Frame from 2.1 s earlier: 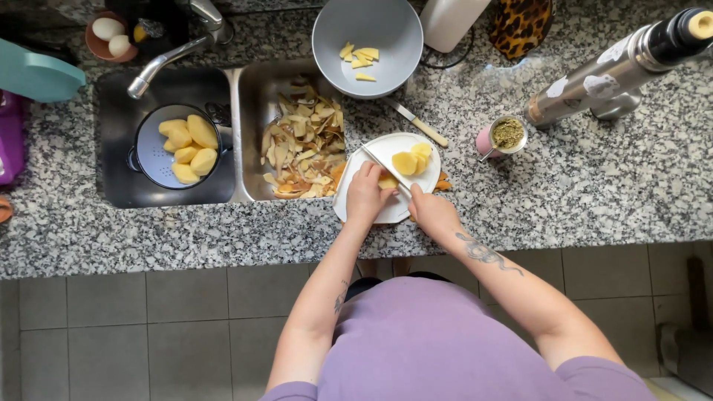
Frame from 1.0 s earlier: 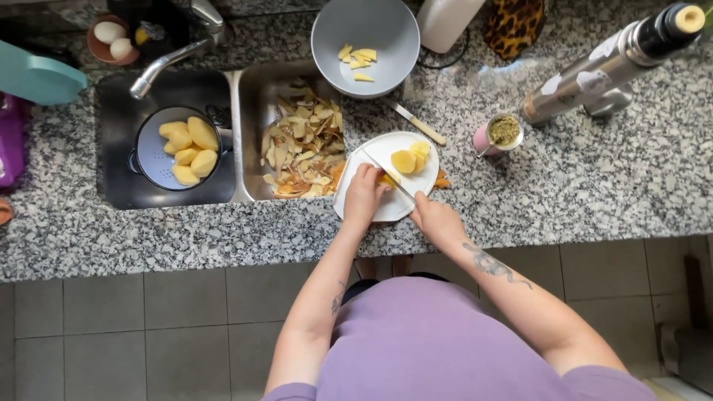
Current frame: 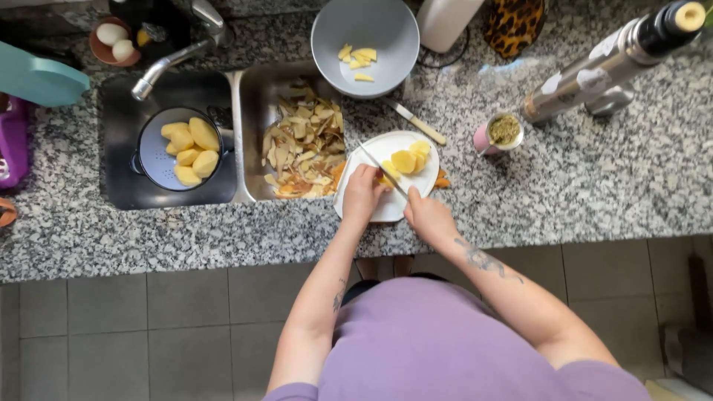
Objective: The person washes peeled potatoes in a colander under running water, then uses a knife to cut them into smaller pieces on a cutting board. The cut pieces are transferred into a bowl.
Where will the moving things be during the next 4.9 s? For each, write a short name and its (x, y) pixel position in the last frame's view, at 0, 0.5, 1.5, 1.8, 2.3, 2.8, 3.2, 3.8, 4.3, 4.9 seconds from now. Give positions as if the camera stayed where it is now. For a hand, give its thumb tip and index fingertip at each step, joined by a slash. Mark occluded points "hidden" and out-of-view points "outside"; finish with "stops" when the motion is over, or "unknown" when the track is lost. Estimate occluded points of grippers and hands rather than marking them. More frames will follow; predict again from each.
large black-handled kitchen knife: (400, 190) (401, 192) (399, 192) (405, 191) (396, 191) (433, 177) (444, 180) (410, 118) (410, 97) (461, 181)
potato slice cut into sticks: (388, 175) (388, 175) (391, 173) (391, 174) (389, 171) (396, 185) (434, 171) (396, 103) (379, 30) (366, 63)
left hand: (391, 185)/(380, 174) (390, 187)/(379, 177) (391, 186)/(380, 174) (385, 183)/(378, 169) (382, 182)/(378, 171) (395, 199)/(400, 169) (394, 188)/(391, 184) (388, 115)/(382, 109) (376, 39)/(372, 29) (418, 173)/(413, 145)
right hand: (407, 202)/(413, 201) (409, 203)/(413, 205) (404, 202)/(408, 202) (413, 203)/(416, 204) (402, 205)/(406, 204) (442, 198)/(449, 198) (454, 209)/(465, 193) (419, 153)/(426, 124) (415, 132)/(420, 107) (463, 215)/(471, 196)

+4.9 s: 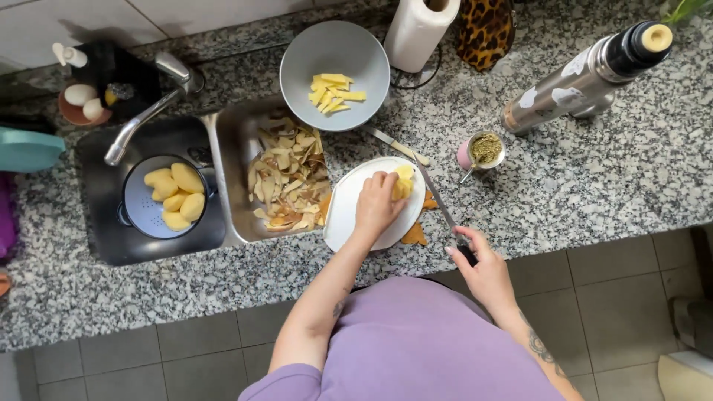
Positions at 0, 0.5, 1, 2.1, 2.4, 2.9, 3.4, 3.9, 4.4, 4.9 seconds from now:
large black-handled kitchen knife: (446, 215) (433, 225) (411, 224) (391, 207) (387, 210) (383, 206) (382, 204) (384, 209) (383, 209) (389, 208)
potato slice cut into sticks: (399, 188) (376, 198) (378, 199) (377, 199) (376, 201) (374, 202) (378, 198) (381, 202) (380, 200) (382, 196)
left hand: (404, 202)/(396, 176) (381, 220)/(377, 183) (382, 213)/(379, 193) (381, 213)/(374, 195) (381, 213)/(373, 194) (380, 213)/(371, 197) (378, 209)/(372, 198) (375, 206)/(367, 200) (373, 205)/(366, 201) (376, 214)/(368, 195)
right hand: (451, 251)/(457, 229) (446, 248)/(448, 240) (422, 242)/(427, 242) (396, 223)/(402, 220) (394, 226)/(400, 223) (391, 222)/(396, 218) (390, 223)/(396, 221) (392, 226)/(398, 224) (391, 226)/(396, 223) (398, 222)/(404, 221)

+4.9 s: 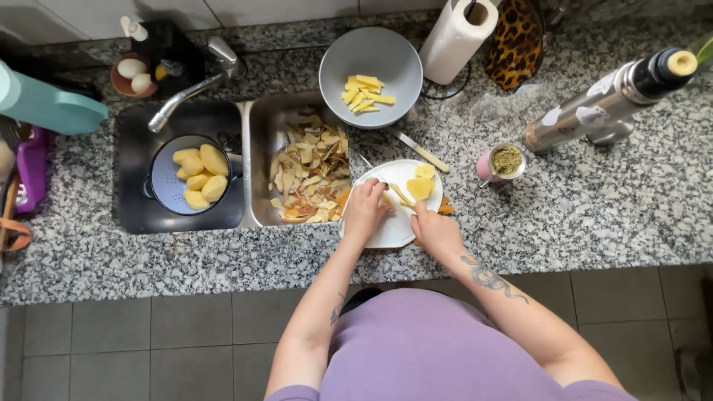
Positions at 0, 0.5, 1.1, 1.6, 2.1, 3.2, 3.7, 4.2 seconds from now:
large black-handled kitchen knife: (405, 203) (425, 192) (419, 147) (387, 93) (414, 105) (422, 147) (500, 217) (570, 213)
potato slice cut into sticks: (398, 195) (414, 196) (405, 143) (395, 89) (397, 94) (375, 90) stops
left hand: (391, 210)/(386, 189) (375, 193)/(376, 185) (404, 205)/(396, 200) (400, 83)/(387, 76) (395, 63)/(388, 52) (360, 70)/(361, 61) (376, 158)/(378, 140) (392, 205)/(376, 162)
right hand: (413, 217)/(419, 216) (438, 216)/(446, 195) (423, 175)/(433, 150) (394, 113)/(402, 93) (417, 126)/(425, 108) (425, 176)/(436, 160) (499, 244)/(510, 233) (494, 259)/(518, 232)

